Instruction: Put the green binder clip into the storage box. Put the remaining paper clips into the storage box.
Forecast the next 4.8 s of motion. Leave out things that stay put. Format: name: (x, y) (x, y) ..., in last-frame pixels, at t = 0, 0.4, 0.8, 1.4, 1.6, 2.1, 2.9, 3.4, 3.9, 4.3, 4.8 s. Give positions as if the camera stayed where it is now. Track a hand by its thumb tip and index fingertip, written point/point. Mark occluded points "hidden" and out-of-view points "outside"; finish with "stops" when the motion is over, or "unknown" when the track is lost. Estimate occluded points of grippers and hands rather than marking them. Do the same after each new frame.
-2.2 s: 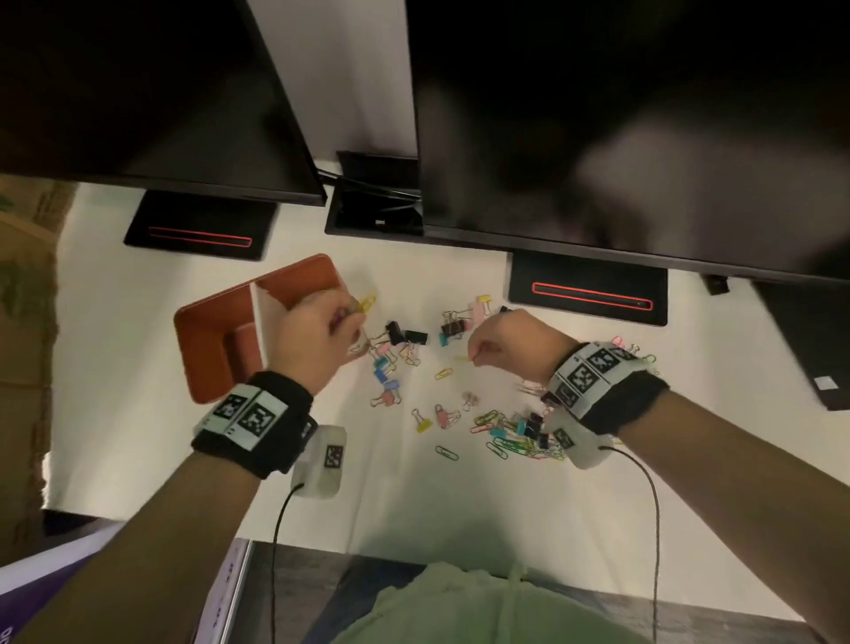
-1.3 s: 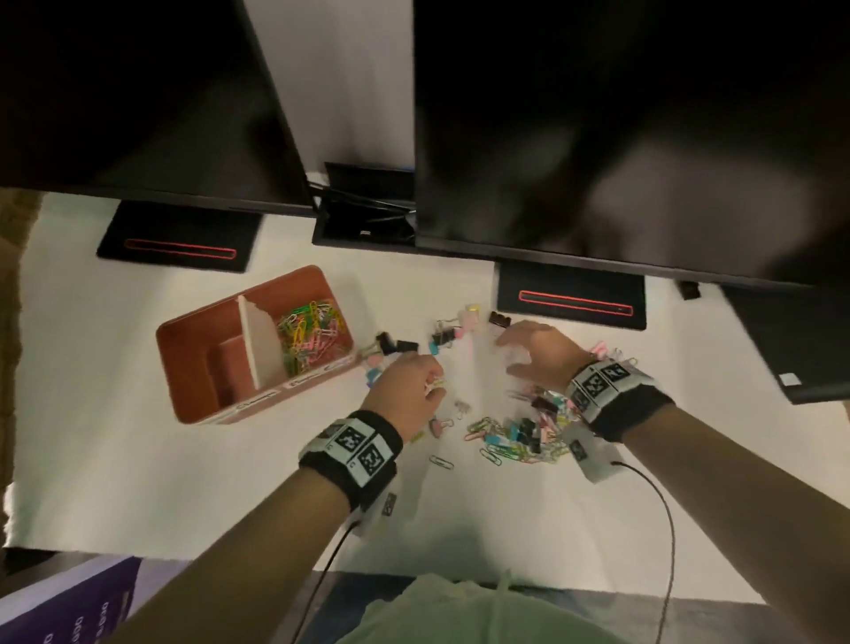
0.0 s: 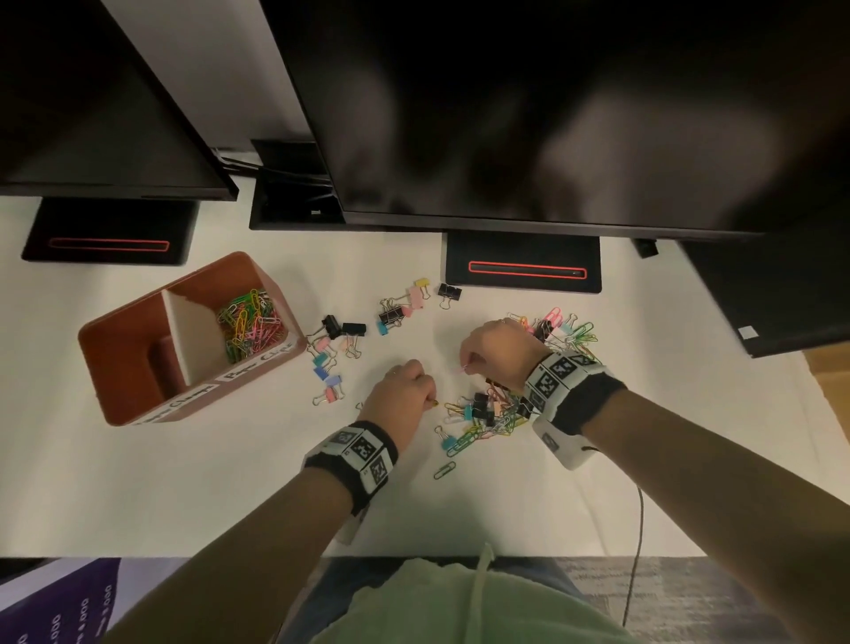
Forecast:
left hand: (432, 393)/(430, 390) (425, 394)/(427, 385) (417, 395)/(423, 386) (389, 445)/(395, 421) (395, 431)/(397, 422) (355, 390)/(357, 387) (341, 377)/(343, 352) (399, 398)/(394, 386) (393, 399)/(399, 387) (398, 384)/(397, 379) (410, 401)/(415, 397)
right hand: (466, 363)/(464, 365) (472, 435)/(460, 424) (467, 433)/(442, 396) (455, 419)/(455, 416) (453, 418)/(450, 413) (428, 397)/(432, 396) (381, 373)/(387, 358) (425, 393)/(428, 399) (425, 426)/(418, 411) (445, 400)/(435, 396) (482, 440)/(479, 441)

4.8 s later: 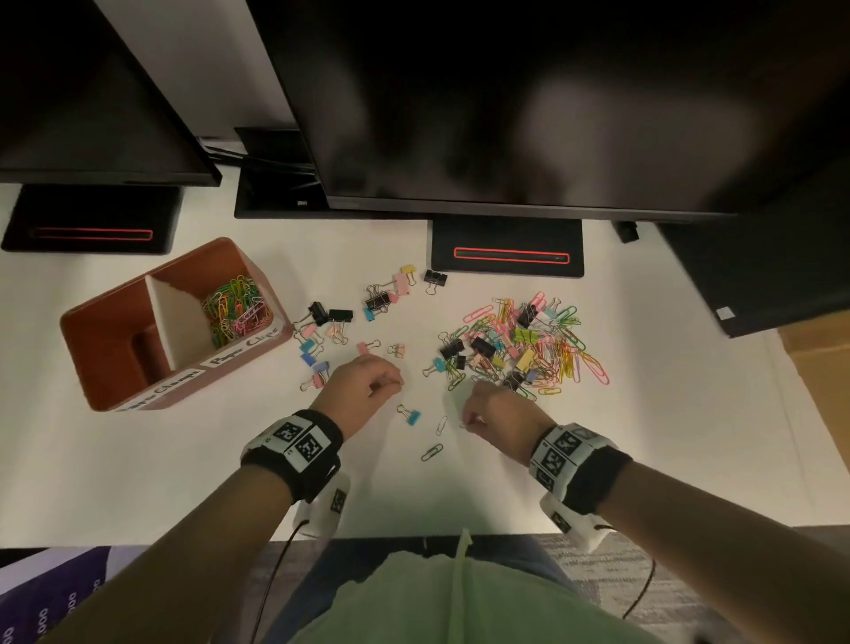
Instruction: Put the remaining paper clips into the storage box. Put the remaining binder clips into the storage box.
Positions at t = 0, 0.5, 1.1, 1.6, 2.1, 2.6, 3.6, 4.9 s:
dark green paper clip: (432, 451) (432, 451) (432, 451) (438, 444) (437, 431) hidden hidden hidden
black binder clip: (452, 349) (452, 349) (449, 366) (438, 363) stops
bunch of green paper clips: hidden hidden hidden (461, 368) (459, 360) (244, 288) hidden hidden
left hand: (397, 384)/(402, 380) (446, 424)/(439, 407) (431, 394)/(436, 390) (439, 436)/(439, 427) (433, 421)/(434, 421) (225, 301)/(221, 298) (472, 303)/(483, 286) (457, 314)/(461, 308)
right hand: (468, 422)/(466, 423) (469, 397)/(450, 372) (467, 381)/(466, 386) (462, 373)/(456, 362) (467, 359)/(463, 359) (258, 287)/(257, 284) (521, 303)/(515, 292) (502, 344)/(504, 333)

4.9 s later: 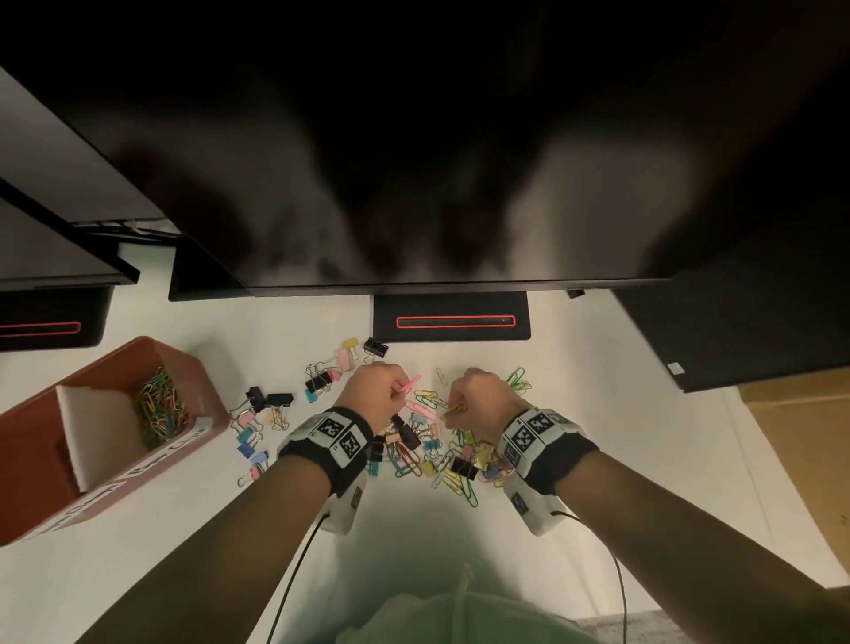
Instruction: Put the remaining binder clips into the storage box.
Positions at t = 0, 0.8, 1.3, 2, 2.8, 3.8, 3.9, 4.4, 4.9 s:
bunch of pink paper clips: (409, 385) (128, 378) hidden hidden hidden hidden hidden hidden hidden
left hand: (401, 390)/(406, 380) (139, 392)/(134, 385) (104, 414)/(116, 386) (426, 393)/(447, 360) (437, 380)/(436, 378) (111, 396)/(125, 386) (91, 412)/(109, 387) (350, 404)/(359, 383) (418, 426)/(420, 406)
right hand: (448, 419)/(452, 404) (183, 394)/(193, 383) (165, 383)/(170, 391) (542, 400)/(513, 364) (512, 390)/(507, 385) (112, 399)/(124, 373) (109, 407)/(120, 376) (446, 403)/(441, 378) (471, 417)/(467, 392)

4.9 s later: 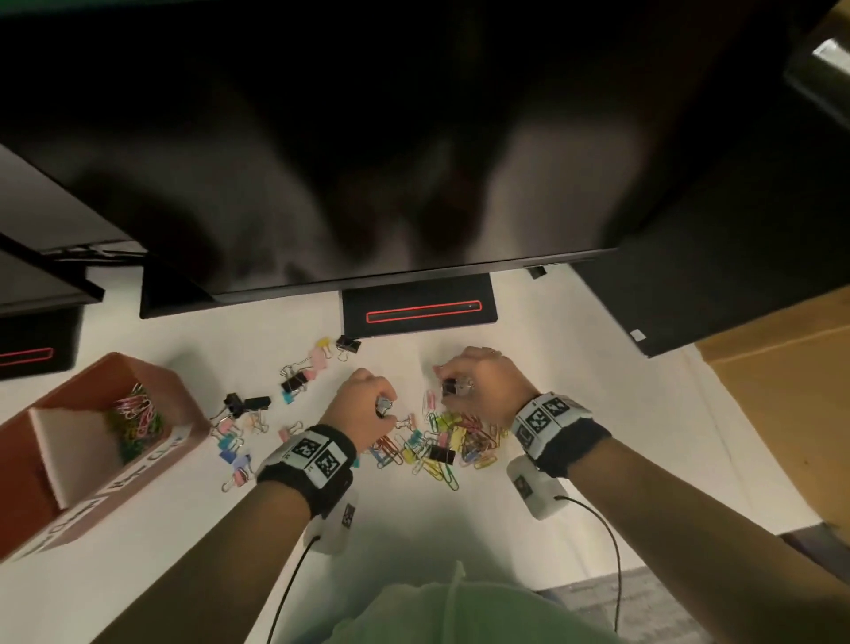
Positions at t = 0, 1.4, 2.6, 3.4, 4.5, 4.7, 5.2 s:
black binder clip: (452, 386) (501, 343) stops
bunch of pink paper clips: hidden hidden hidden hidden hidden (438, 413) (403, 393)
left hand: (394, 415)/(395, 396) (427, 397)/(434, 390) (58, 430)/(65, 416) (411, 410)/(409, 392) (442, 419)/(439, 412) (437, 413)/(436, 409) (402, 401)/(401, 398)
right hand: (444, 400)/(439, 377) (479, 404)/(480, 395) (63, 414)/(78, 385) (506, 423)/(508, 381) (462, 423)/(452, 388) (465, 407)/(461, 401) (459, 406)/(458, 405)

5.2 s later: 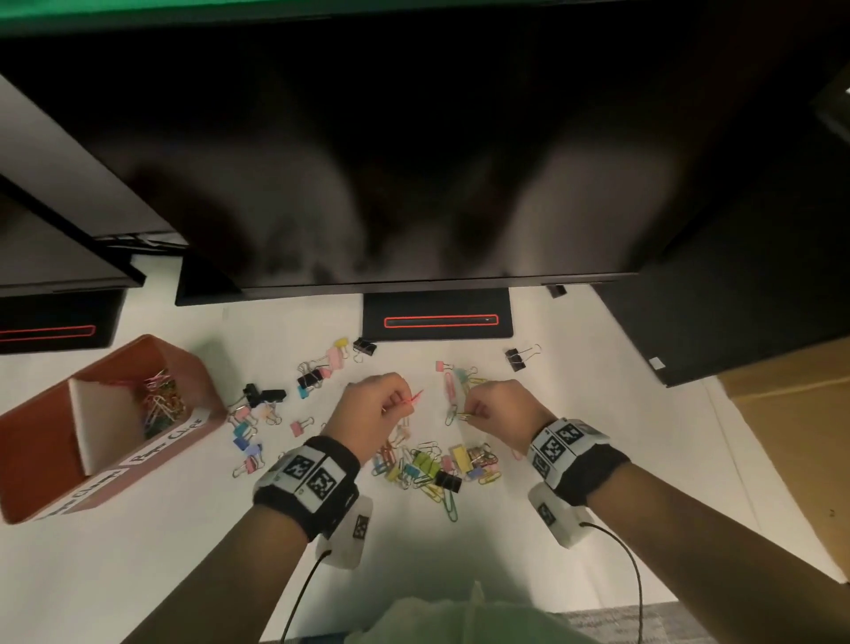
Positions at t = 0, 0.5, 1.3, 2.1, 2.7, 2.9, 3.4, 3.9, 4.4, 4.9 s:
bunch of pink paper clips: (412, 398) (102, 402) hidden hidden hidden hidden hidden hidden hidden hidden
bunch of pink and orange paper clips: hidden hidden hidden hidden hidden hidden hidden (505, 443) (480, 468) (477, 428)
left hand: (410, 406)/(410, 403) (115, 414)/(103, 417) (265, 304)/(235, 303) (274, 334)/(268, 327) (285, 334)/(285, 344) (342, 364)/(342, 366) (451, 404)/(451, 385) (451, 401)/(459, 389) (444, 394)/(446, 388) (411, 386)/(408, 376)
right hand: (467, 417)/(466, 416) (127, 407)/(124, 400) (427, 386)/(427, 369) (447, 403)/(458, 371) (460, 406)/(463, 403) (475, 415)/(476, 412) (512, 455)/(517, 435) (517, 441)/(510, 433) (484, 475)/(477, 455) (486, 435)/(483, 425)

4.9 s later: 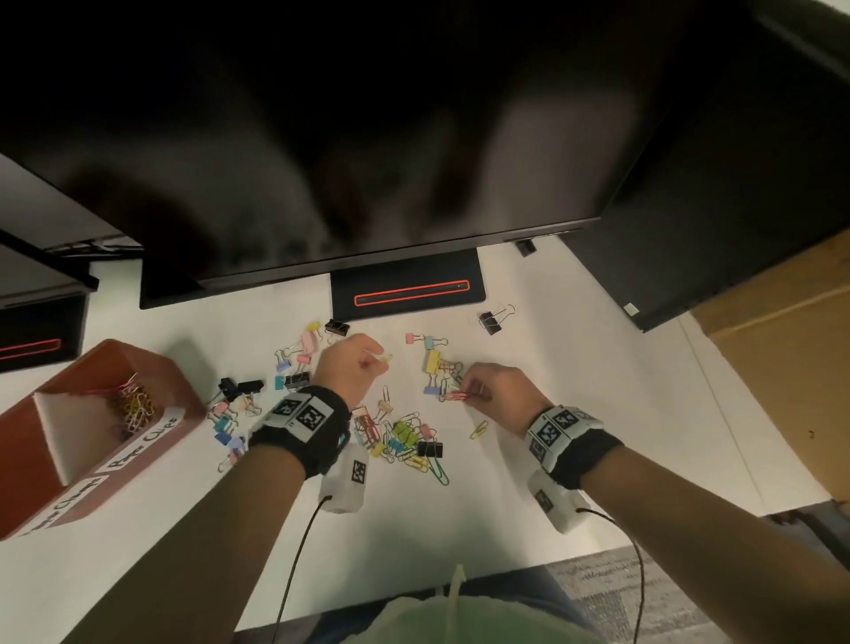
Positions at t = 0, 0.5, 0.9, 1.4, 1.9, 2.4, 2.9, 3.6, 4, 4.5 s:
black binder clip: (429, 449) (429, 449) (429, 449) (429, 449) (429, 449) (429, 449) (429, 449) (447, 406) stops
green binder clip: (404, 434) (404, 434) (404, 434) (404, 434) (404, 434) (404, 434) (404, 434) (404, 434) (404, 434) (391, 423)
bunch of pink and orange paper clips: (457, 394) (486, 426) (464, 427) (450, 420) (428, 400) (60, 405) hidden hidden hidden hidden
left hand: (385, 360)/(381, 351) (382, 390)/(378, 387) (382, 391)/(380, 387) (374, 402)/(386, 384) (325, 362)/(328, 357) (36, 401)/(52, 406) (225, 409)/(232, 398) (356, 436)/(351, 392) (371, 427)/(346, 397) (368, 435)/(341, 409)
right hand: (467, 400)/(463, 391) (496, 429)/(490, 424) (469, 426)/(463, 419) (456, 417)/(459, 415) (427, 401)/(435, 401) (78, 408)/(77, 388) (325, 410)/(328, 389) (440, 417)/(430, 383) (440, 457)/(440, 430) (386, 413)/(379, 410)

